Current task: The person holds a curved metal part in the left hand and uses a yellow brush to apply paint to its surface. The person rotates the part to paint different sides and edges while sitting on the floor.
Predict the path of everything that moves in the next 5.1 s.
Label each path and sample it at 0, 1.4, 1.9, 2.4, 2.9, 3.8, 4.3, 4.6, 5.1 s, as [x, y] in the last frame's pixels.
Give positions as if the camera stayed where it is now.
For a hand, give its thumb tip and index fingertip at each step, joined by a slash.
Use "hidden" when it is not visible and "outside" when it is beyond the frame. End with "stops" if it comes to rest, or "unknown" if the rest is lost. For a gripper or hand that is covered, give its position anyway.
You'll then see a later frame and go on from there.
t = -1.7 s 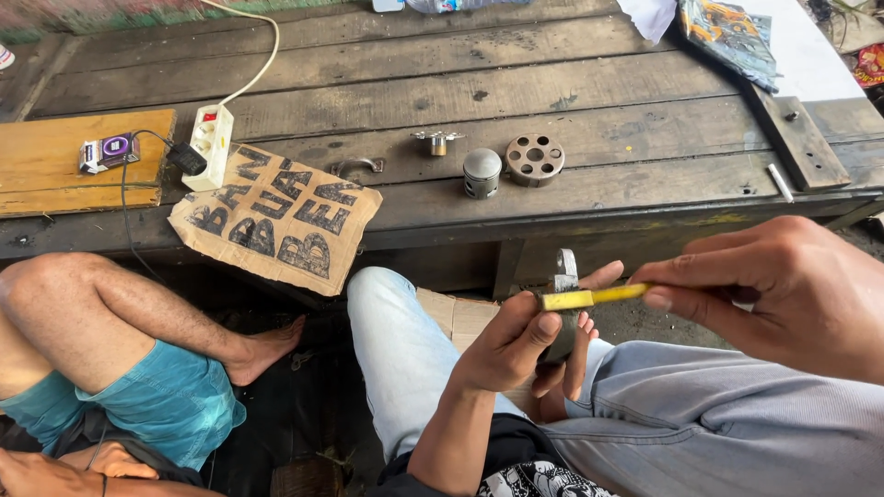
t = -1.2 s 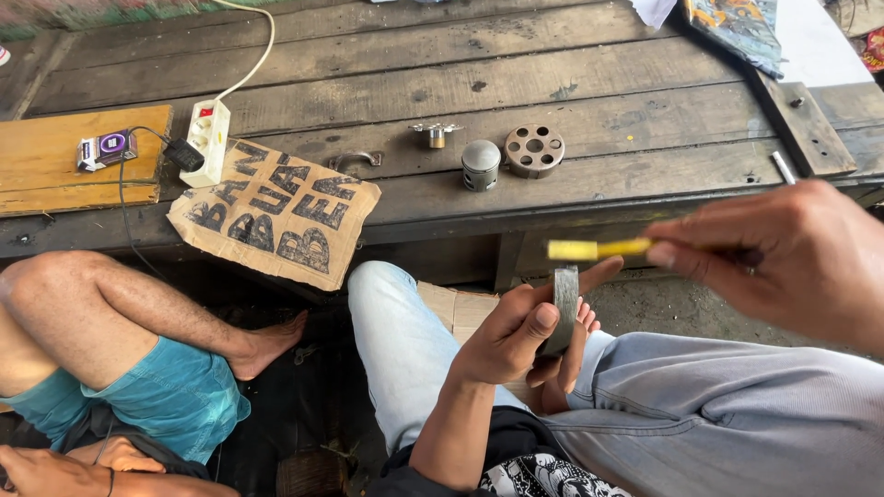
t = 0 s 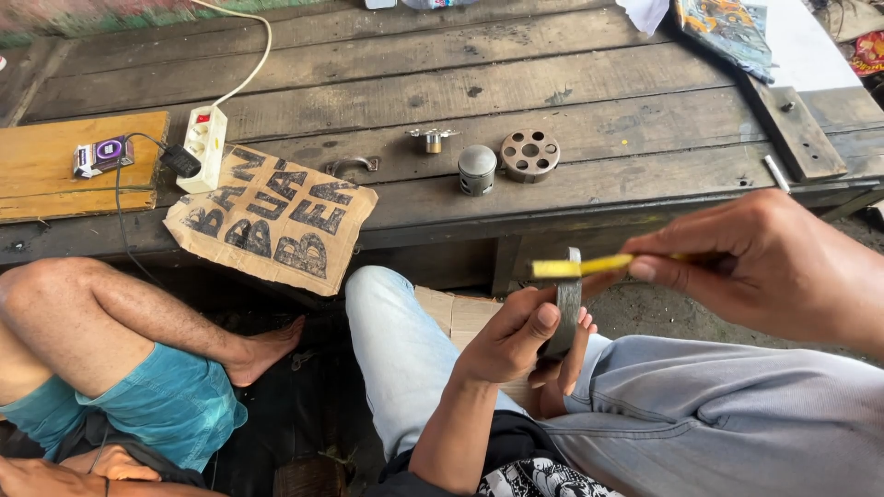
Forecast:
curved metal brake shoe: [568, 304] [544, 302] [553, 298] [551, 299] [549, 309] [549, 301] [543, 293] [532, 296] [534, 298]
yellow brush: [605, 264] [608, 282] [617, 249] [610, 271] [603, 289] [608, 277] [606, 297] [603, 314] [603, 309]
left hand: [556, 311]/[618, 291] [593, 371]/[578, 232] [604, 399]/[607, 255] [602, 385]/[582, 229] [605, 398]/[576, 235] [605, 407]/[567, 222] [568, 397]/[549, 231] [459, 289]/[570, 222] [489, 266]/[555, 225]
right hand: [639, 278]/[616, 251] [648, 290]/[628, 273] [652, 254]/[640, 235] [645, 280]/[628, 256] [640, 297]/[620, 278] [645, 284]/[623, 261] [641, 304]/[619, 281] [639, 317]/[611, 302] [640, 311]/[620, 295]

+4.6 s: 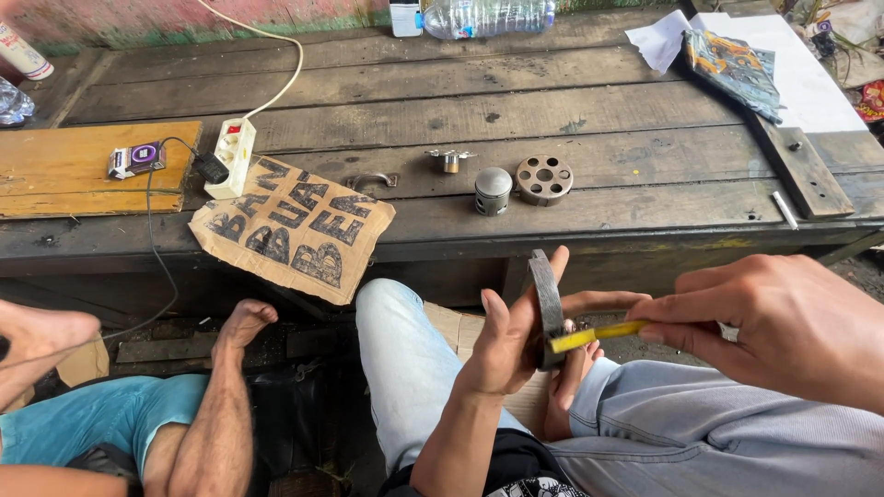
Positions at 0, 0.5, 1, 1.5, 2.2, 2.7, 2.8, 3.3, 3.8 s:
left hand: [482, 296]/[587, 240] [510, 277]/[574, 241] [541, 271]/[557, 253] [545, 263]/[574, 266] [523, 259]/[583, 256] [514, 257]/[573, 249] [504, 254]/[574, 247] stops
right hand: [651, 333]/[624, 318] [652, 328]/[633, 312] [658, 326]/[634, 309] [657, 336]/[625, 313] [648, 342]/[628, 322] [646, 333]/[626, 311] [647, 346]/[625, 323] [648, 347]/[626, 324] [642, 351]/[629, 329]

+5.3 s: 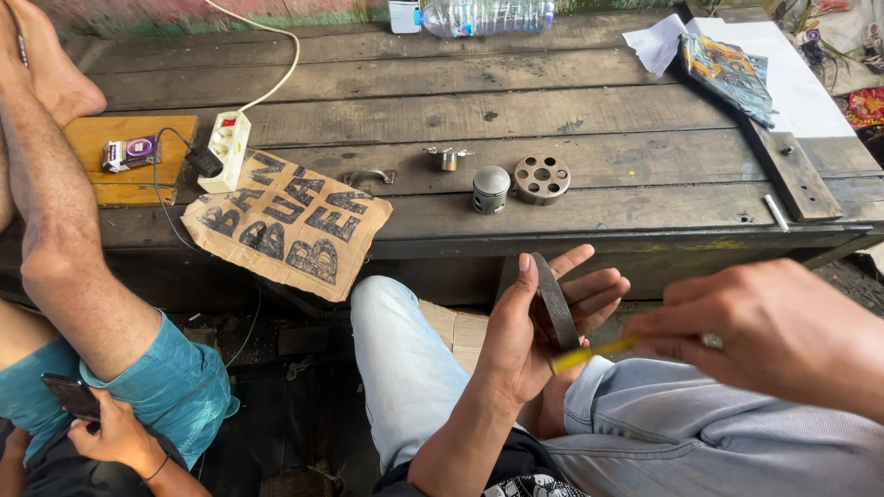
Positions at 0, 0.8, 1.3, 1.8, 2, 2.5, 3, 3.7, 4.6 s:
curved metal brake shoe: [557, 305] [553, 308] [556, 310] [562, 307] [561, 308] [561, 308] [563, 307] [567, 301] [578, 315]
yellow brush: [610, 348] [615, 314] [613, 330] [617, 337] [614, 327] [616, 337] [614, 323] [615, 305] [626, 335]
left hand: [522, 252]/[591, 250] [516, 256]/[589, 251] [521, 255]/[591, 251] [532, 253]/[601, 254] [533, 256]/[603, 256] [531, 258]/[600, 257] [537, 265]/[604, 259] [544, 271]/[611, 255] [553, 282]/[630, 270]
right hand: [642, 352]/[619, 334] [652, 319]/[623, 293] [650, 332]/[629, 314] [652, 344]/[628, 325] [652, 334]/[627, 312] [653, 342]/[631, 322] [654, 327]/[629, 310] [653, 313]/[624, 286] [669, 334]/[644, 312]

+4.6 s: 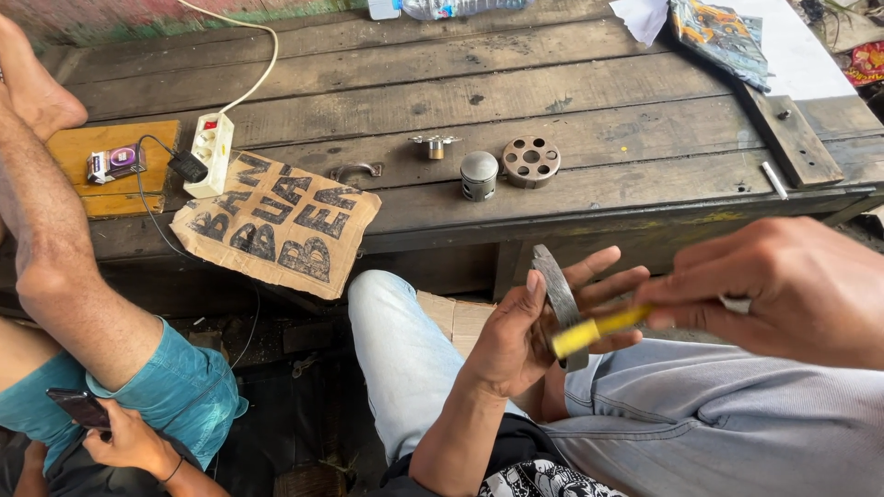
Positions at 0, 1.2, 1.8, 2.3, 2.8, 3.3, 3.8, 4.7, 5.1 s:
curved metal brake shoe: [565, 305] [570, 322] [570, 327] [561, 314] [543, 298] [526, 295] [519, 298] [511, 295] [522, 267]
yellow brush: [615, 323] [625, 272] [629, 282] [621, 295] [615, 331] [608, 333] [605, 334] [595, 323] [606, 307]
left hand: [534, 274]/[618, 256] [545, 306]/[632, 286] [552, 320]/[630, 264] [532, 291]/[612, 246] [510, 258]/[588, 240] [482, 250]/[539, 248] [469, 253]/[511, 243] [460, 255]/[496, 239] [497, 263]/[517, 235]
right hand: [658, 320]/[633, 299] [667, 277]/[647, 251] [674, 291]/[647, 260] [665, 301]/[640, 275] [653, 325]/[628, 304] [643, 331]/[625, 311] [637, 332]/[619, 313] [635, 319]/[618, 301] [643, 307]/[625, 291]

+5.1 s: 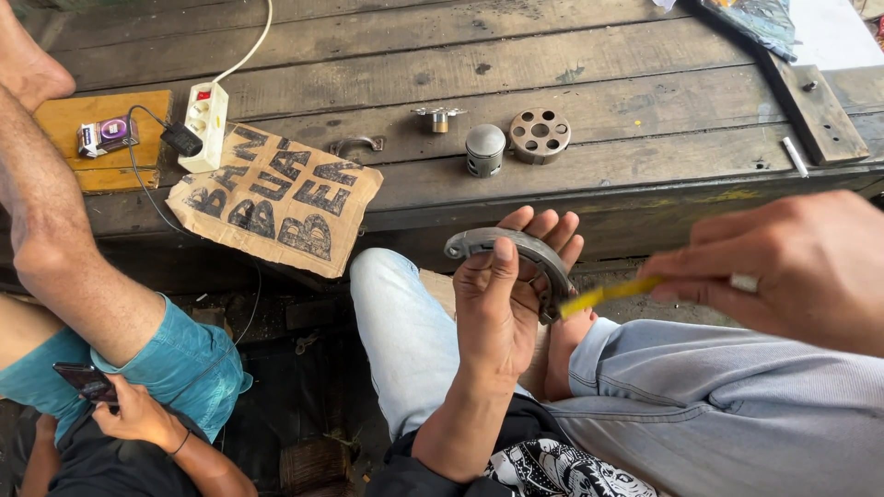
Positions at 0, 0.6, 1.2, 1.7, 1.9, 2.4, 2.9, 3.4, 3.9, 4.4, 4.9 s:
curved metal brake shoe: [532, 250] [533, 252] [552, 283] [563, 283] [566, 284] [576, 292] [568, 288] [559, 280] [559, 290] [564, 297] [563, 296]
yellow brush: [619, 291] [618, 271] [610, 291] [603, 303] [611, 290] [613, 295] [618, 278] [604, 302] [633, 250] [623, 267] [619, 265]
left hand: [505, 245]/[527, 215] [511, 249]/[512, 226] [538, 251]/[566, 234] [555, 246]/[588, 237] [565, 258]/[594, 245] [582, 271]/[607, 258] [578, 261]/[601, 250] [556, 242]/[575, 203] [574, 247]/[598, 223] [599, 259]/[612, 237] [597, 257]/[607, 233]
right hand: [659, 292]/[639, 275] [657, 279]/[635, 262] [647, 302]/[630, 283] [645, 303]/[624, 284] [658, 291]/[633, 266] [650, 287]/[632, 274] [661, 275]/[647, 254] [641, 301]/[635, 281] [662, 253]/[656, 226] [671, 266]/[650, 240] [693, 273]/[652, 240]

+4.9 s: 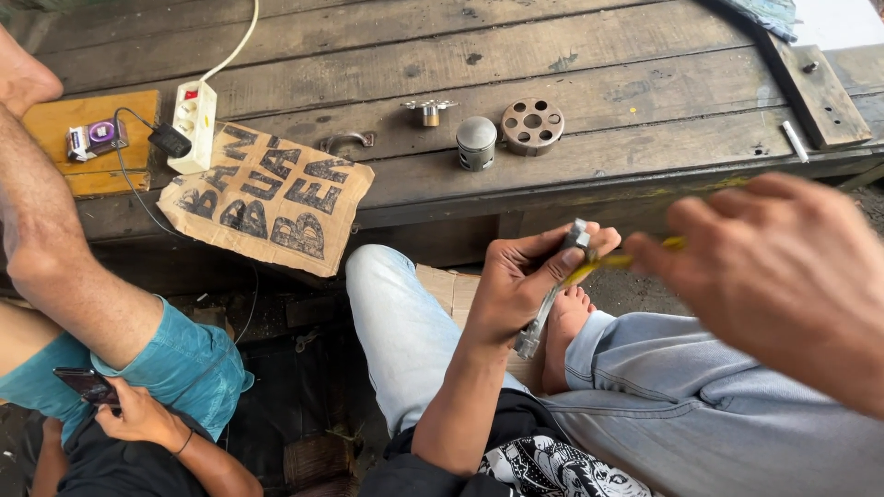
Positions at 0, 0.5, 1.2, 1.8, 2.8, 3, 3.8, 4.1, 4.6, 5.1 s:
curved metal brake shoe: [550, 295] [539, 289] [543, 281] [513, 263] [493, 282] [497, 284] [510, 278] [507, 280] stops
yellow brush: [608, 262] [600, 255] [603, 251] [576, 261] [557, 256] stops
left hand: [583, 255]/[594, 230] [569, 245]/[582, 221] [574, 237]/[587, 214] [498, 221]/[513, 196] [481, 229]/[505, 202] [482, 233]/[512, 212] [485, 215]/[521, 213] [487, 221]/[520, 214] [483, 219]/[515, 210] [485, 218]/[514, 208]
right hand: [683, 269]/[641, 236] [636, 254]/[632, 245] [633, 251]/[628, 237] [609, 268]/[598, 258] [592, 267]/[597, 249] [592, 265]/[600, 253] [588, 271]/[593, 255] [593, 269]/[601, 258] [597, 261]/[618, 255] [593, 270]/[615, 261]

